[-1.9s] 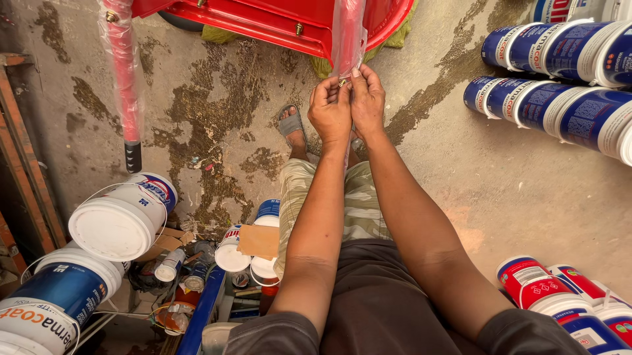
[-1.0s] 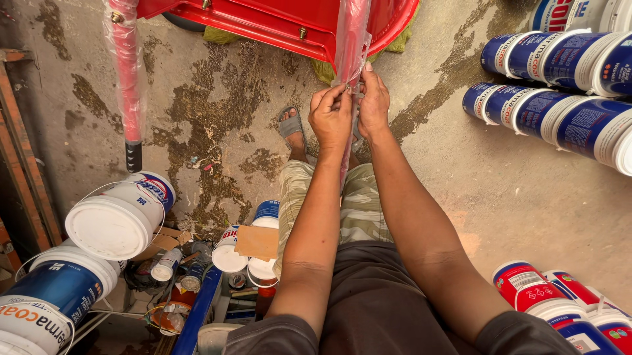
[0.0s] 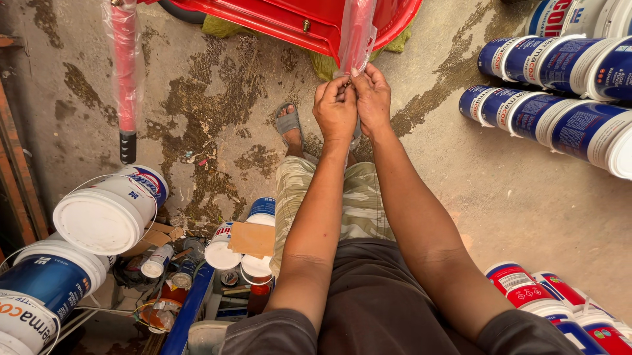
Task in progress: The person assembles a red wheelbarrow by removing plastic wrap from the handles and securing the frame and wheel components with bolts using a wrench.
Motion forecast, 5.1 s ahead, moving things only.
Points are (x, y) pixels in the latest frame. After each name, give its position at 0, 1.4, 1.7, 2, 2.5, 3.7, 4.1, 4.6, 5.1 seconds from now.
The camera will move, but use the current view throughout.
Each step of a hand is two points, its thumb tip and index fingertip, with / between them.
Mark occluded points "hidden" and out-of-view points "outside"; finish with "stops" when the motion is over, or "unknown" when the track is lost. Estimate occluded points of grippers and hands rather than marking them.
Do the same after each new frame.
left hand: (349, 91)/(347, 83) (352, 86)/(344, 89) (347, 98)/(328, 76) (355, 104)/(342, 84) (356, 103)/(341, 84) (354, 102)/(341, 82) (355, 104)/(340, 80) (356, 103)/(345, 82) (354, 97)/(344, 86)
right hand: (354, 74)/(361, 64) (364, 72)/(362, 68) (348, 78)/(362, 62) (347, 77)/(363, 61) (351, 98)/(363, 65) (352, 101)/(360, 62) (355, 75)/(360, 63) (342, 71)/(360, 57) (337, 77)/(353, 57)

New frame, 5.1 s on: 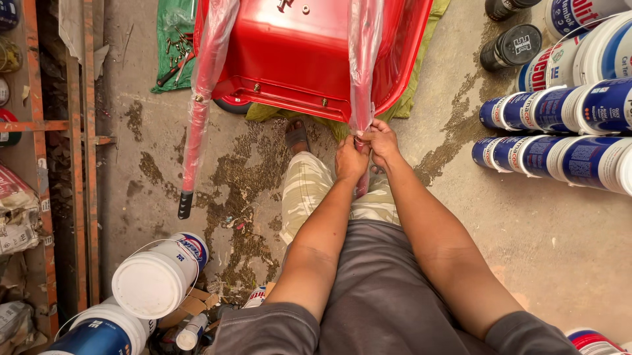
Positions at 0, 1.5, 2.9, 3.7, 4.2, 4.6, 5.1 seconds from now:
red plastic-wrapped wheelbarrow handle: (361, 148) (365, 181) stops
left hand: (368, 148)/(359, 142) (362, 140)/(358, 134) (355, 147)/(351, 138) (358, 140)/(355, 141) stops
right hand: (352, 134)/(363, 119) (368, 120)/(366, 124) (365, 120)/(364, 122) (356, 126)/(360, 123) (357, 125)/(361, 123) (360, 122)/(361, 124) (363, 123)/(362, 126)

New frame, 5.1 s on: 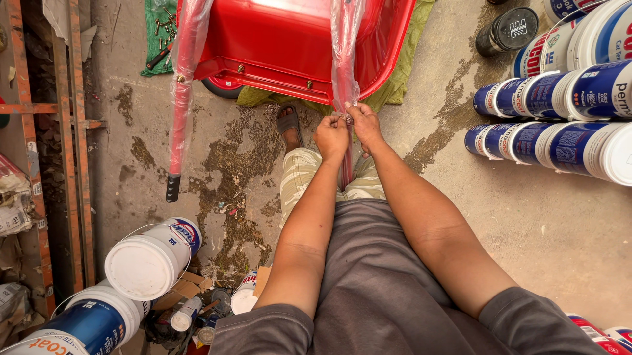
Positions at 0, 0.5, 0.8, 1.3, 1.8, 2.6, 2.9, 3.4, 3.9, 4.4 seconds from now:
right hand: (346, 104)/(346, 107) (344, 103)/(346, 106) (343, 101)/(347, 103) (339, 102)/(344, 104) (340, 104)/(345, 106) (334, 110)/(341, 106) (335, 114)/(344, 111) (337, 103)/(345, 105) (336, 105)/(343, 107) (334, 107)/(343, 109)

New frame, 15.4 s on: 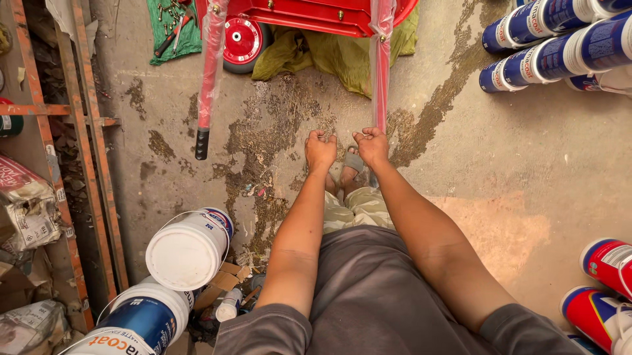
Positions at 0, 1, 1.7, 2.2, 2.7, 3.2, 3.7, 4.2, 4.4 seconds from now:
left hand: (335, 140)/(325, 138) (282, 41)/(263, 29) outside outside outside outside outside outside outside
right hand: (350, 137)/(359, 135) (292, 39)/(311, 39) outside outside outside outside outside outside outside

